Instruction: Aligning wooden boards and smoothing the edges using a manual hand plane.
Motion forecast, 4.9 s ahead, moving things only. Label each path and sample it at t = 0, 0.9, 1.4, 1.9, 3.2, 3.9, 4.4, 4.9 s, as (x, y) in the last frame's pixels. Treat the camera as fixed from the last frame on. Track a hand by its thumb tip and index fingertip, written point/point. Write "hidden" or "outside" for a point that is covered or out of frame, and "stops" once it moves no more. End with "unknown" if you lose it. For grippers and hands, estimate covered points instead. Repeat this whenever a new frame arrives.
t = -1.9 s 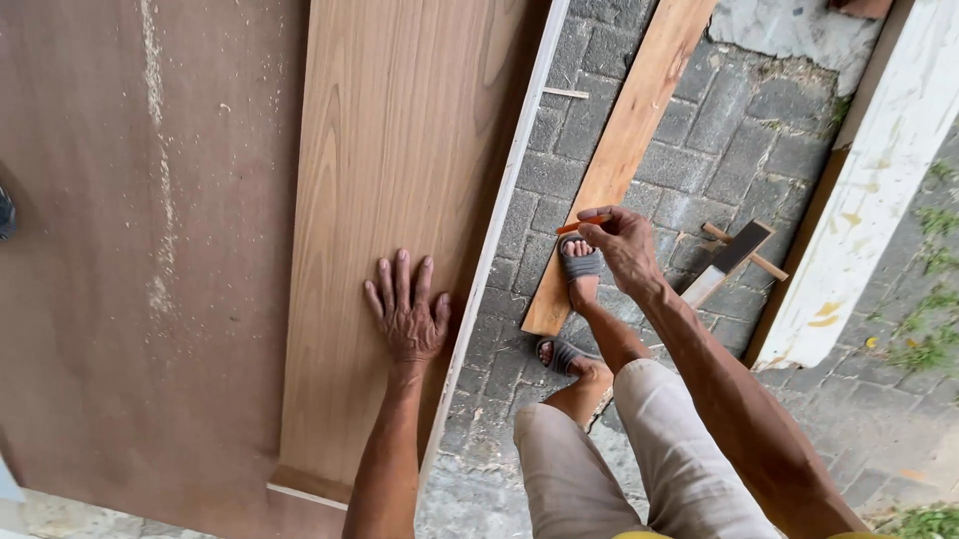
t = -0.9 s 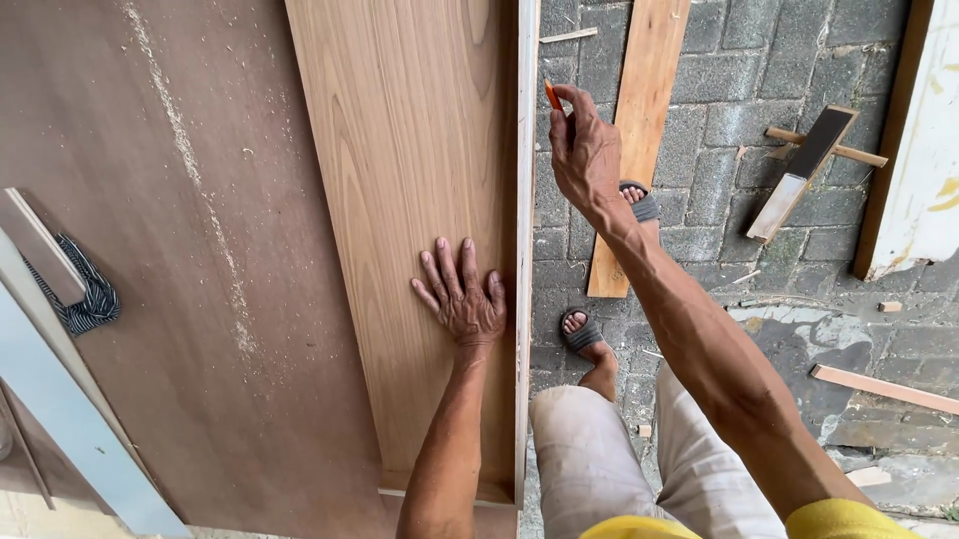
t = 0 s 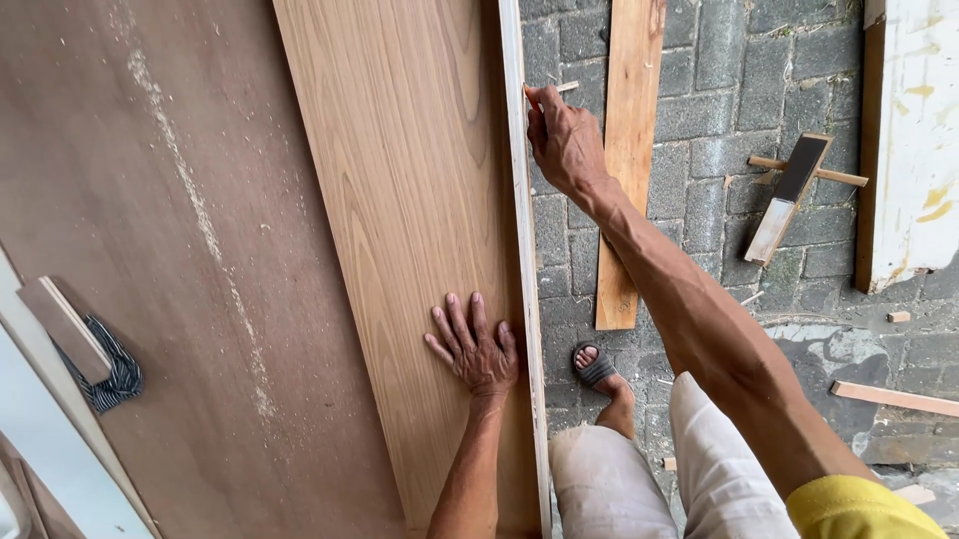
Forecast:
orange pencil: (532, 96) (545, 265) (550, 296) (544, 222) (550, 384) (556, 460) (560, 509) outside
left hand: (501, 323)/(475, 297) (505, 326)/(478, 297) (506, 326)/(479, 297) (505, 323)/(477, 295) (509, 457)/(496, 430) (516, 461)/(498, 433) (516, 453)/(500, 434) (518, 446)/(501, 431)
right hand: (537, 104)/(531, 100) (554, 275)/(549, 275) (555, 313)/(551, 307) (549, 236)/(544, 231) (557, 394)/(550, 391) (562, 472)/(559, 474) (564, 517)/(561, 515) outside

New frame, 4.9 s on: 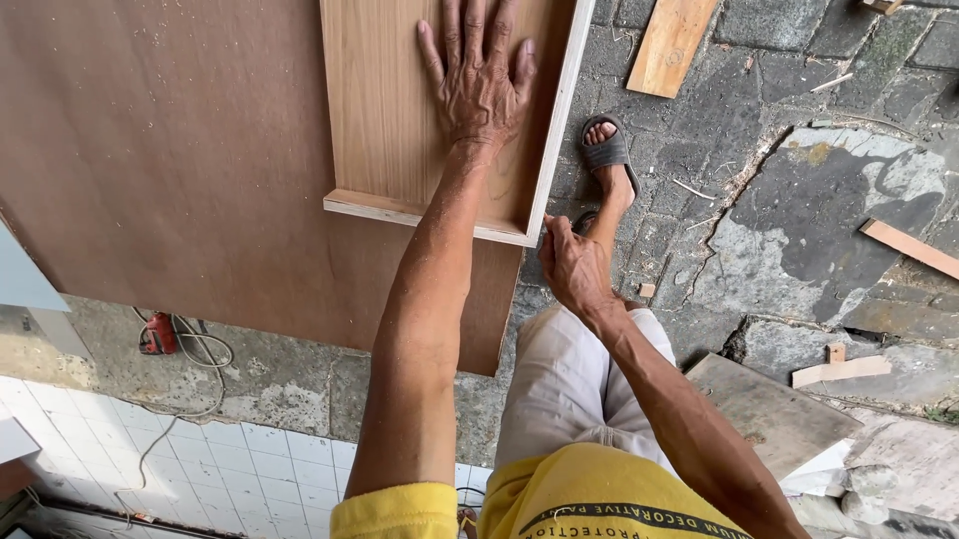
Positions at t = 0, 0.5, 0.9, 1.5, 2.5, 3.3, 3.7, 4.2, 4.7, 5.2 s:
orange pencil: (548, 225) (551, 270) hidden hidden outside outside outside outside stops
wooden hand plane: (884, 4) (884, 4) (884, 4) (884, 4) (884, 4) (884, 4) (884, 4) (884, 4) outside outside
wood-grain panel with raised edges: (427, 67) (427, 67) (427, 67) outside outside outside outside stops
left hand: (528, 44)/outside (530, 45)/outside (522, 46)/outside (552, 161)/(520, 148) (469, 210)/(444, 208) (562, 131)/(522, 56) (566, 181)/(533, 113) (624, 1)/outside (567, 110)/(540, 73) (607, 76)/(580, 24)
right hand: (555, 231)/(554, 224) (562, 282)/(559, 276) (613, 182)/(604, 180) outside outside outside outside outside outside outside

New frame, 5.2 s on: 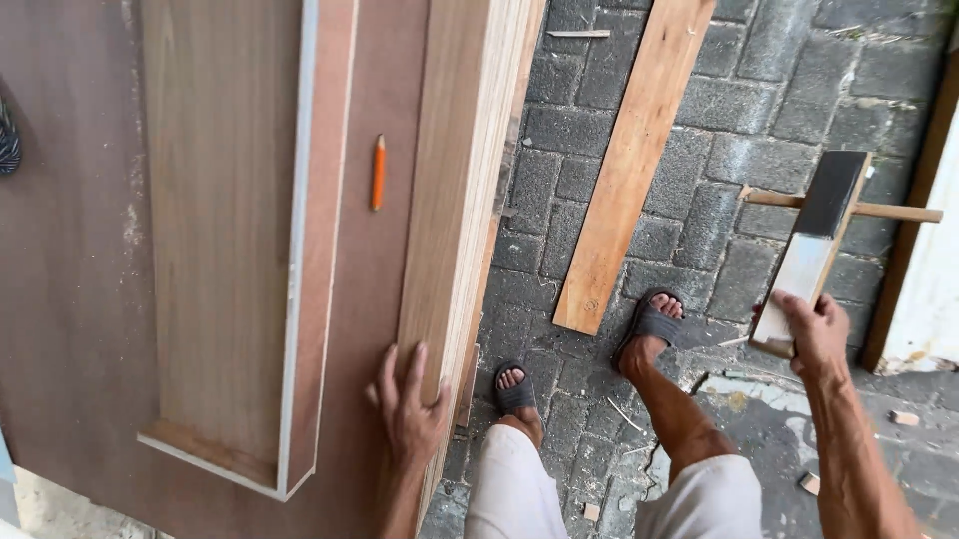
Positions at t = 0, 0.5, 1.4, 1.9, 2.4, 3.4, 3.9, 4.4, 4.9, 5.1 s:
wooden hand plane: (812, 252) (600, 417) (506, 102) (463, 231) (428, 355) (493, 115) (432, 406) (535, 219) (511, 28) outside
narrow wood-grain laminate strip: (439, 225) (457, 249) (502, 233) (507, 254) stops
left hand: (447, 385)/(419, 352) (438, 361)/(410, 320) (409, 295)/(435, 188) (411, 289)/(437, 185) (421, 297)/(434, 182) (413, 288)/(444, 195) (409, 293)/(433, 185) (419, 227)/(440, 141) (409, 152)/(446, 77) (412, 157)/(450, 80)
right hand: (778, 299)/(789, 299) (542, 424)/(571, 405) (484, 96)/(508, 85) (436, 230)/(474, 213) (423, 352)/(466, 319) (466, 104)/(504, 101) (429, 398)/(459, 381) (515, 248)/(564, 243) (491, 20)/(495, 49) outside

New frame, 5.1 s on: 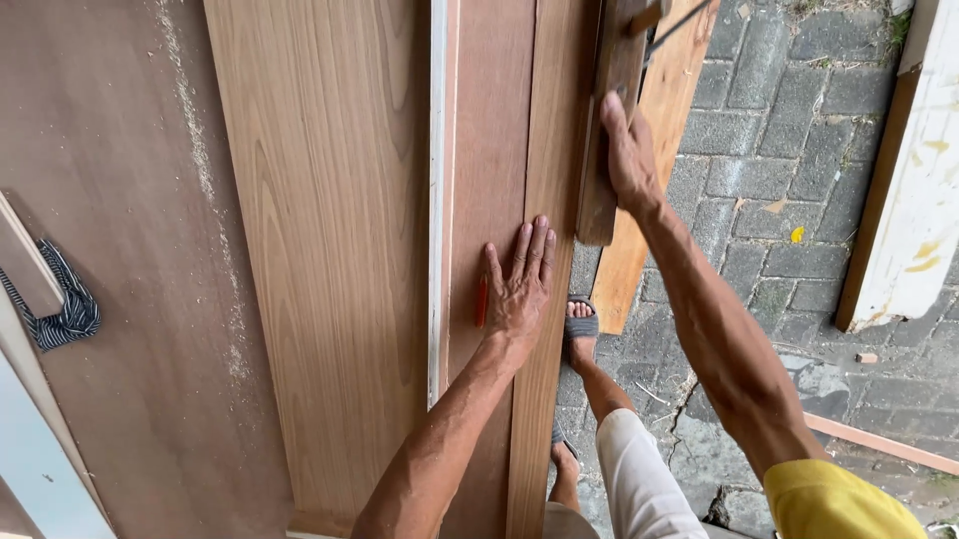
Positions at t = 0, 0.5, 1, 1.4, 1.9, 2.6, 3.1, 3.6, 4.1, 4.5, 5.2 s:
wooden hand plane: (616, 93) (579, 349) (595, 372) (585, 306) (573, 383) (574, 381) (563, 459) (583, 315) (557, 522) (567, 463) (553, 531)
left hand: (517, 290)/(550, 232) (515, 286)/(552, 230) (521, 423)/(538, 356) (513, 390)/(542, 356) (515, 411)/(539, 353) (512, 395)/(541, 353) (515, 415)/(540, 350) (504, 395)/(540, 351) (517, 415)/(537, 353) (516, 483)/(532, 426) (515, 481)/(533, 422)
right hand: (607, 99)/(604, 87) (570, 340)/(573, 316) (579, 376)/(578, 343) (579, 327)/(574, 291) (560, 393)/(569, 351) (559, 396)/(574, 355) (550, 461)/(559, 429) (572, 326)/(562, 286) (547, 529)/(551, 502) (560, 470)/(565, 436) (557, 501)/(562, 457)

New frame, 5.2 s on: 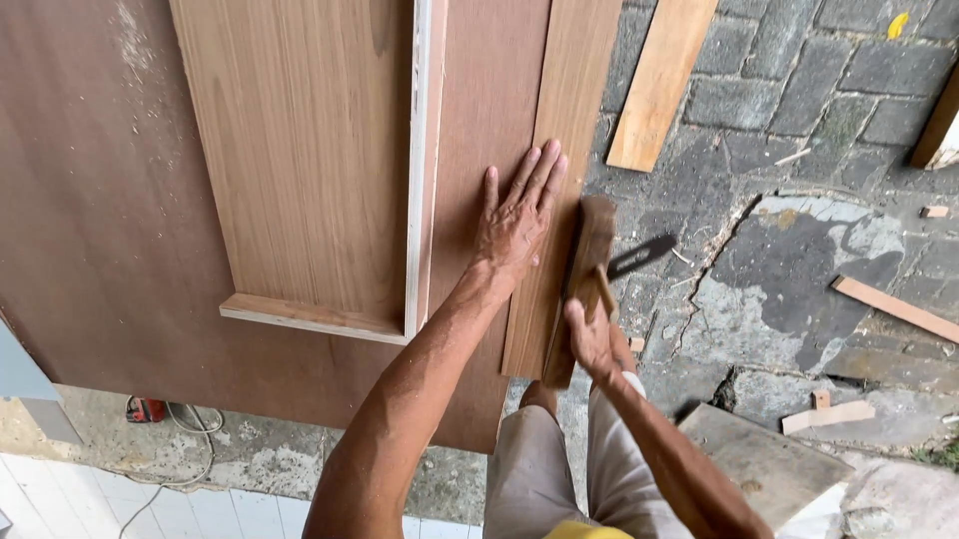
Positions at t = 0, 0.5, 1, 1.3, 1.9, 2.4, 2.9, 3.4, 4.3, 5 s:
wooden hand plane: (580, 292) (627, 110) (641, 65) (592, 242) (597, 229) (558, 366) (600, 194) (574, 305) (613, 367) (586, 221)
left hand: (525, 262)/(560, 158) (527, 263)/(561, 160) (526, 262)/(561, 162) (528, 259)/(562, 159) (511, 323)/(537, 242) (514, 321)/(540, 238) (516, 325)/(539, 239) (520, 323)/(538, 236) (507, 304)/(559, 255) (523, 234)/(559, 118)
right hand: (594, 235)/(598, 203) (614, 127)/(629, 98) (635, 71)/(653, 34) (587, 241)/(601, 199) (584, 249)/(591, 220) (553, 378)/(580, 335) (599, 198)/(596, 196) (561, 328)/(586, 281) (603, 367)/(615, 367) (586, 206)/(588, 198)

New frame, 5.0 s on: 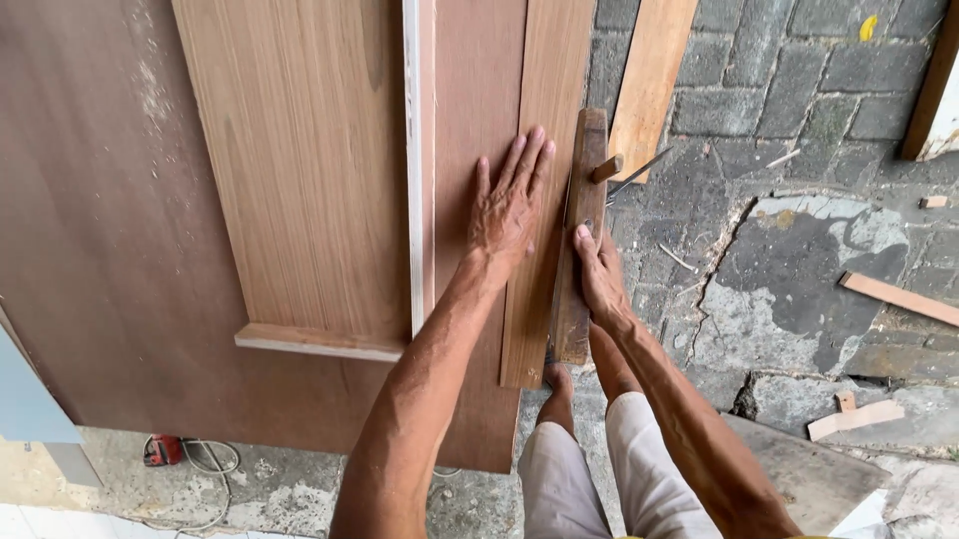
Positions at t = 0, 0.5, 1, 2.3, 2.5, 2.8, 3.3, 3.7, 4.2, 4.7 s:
wooden hand plane: (581, 235) (609, 64) (572, 308) (569, 302) (568, 304) (552, 396) (553, 414) (563, 397) (563, 352) (562, 364)
left hand: (523, 252)/(546, 142) (532, 255)/(550, 142) (523, 254)/(550, 145) (509, 351)/(528, 292) (497, 332)/(527, 292) (502, 330)/(529, 292) (503, 329)/(529, 292) (514, 367)/(529, 298) (512, 360)/(529, 298) (519, 365)/(530, 298)
right hand: (579, 220)/(582, 214) (600, 45)/(600, 49) (563, 285)/(571, 283) (565, 312)/(557, 283) (555, 319)/(557, 297) (547, 408)/(561, 364) (547, 424)/(555, 384) (560, 411)/(561, 382) (553, 381)/(556, 334) (551, 385)/(561, 335)

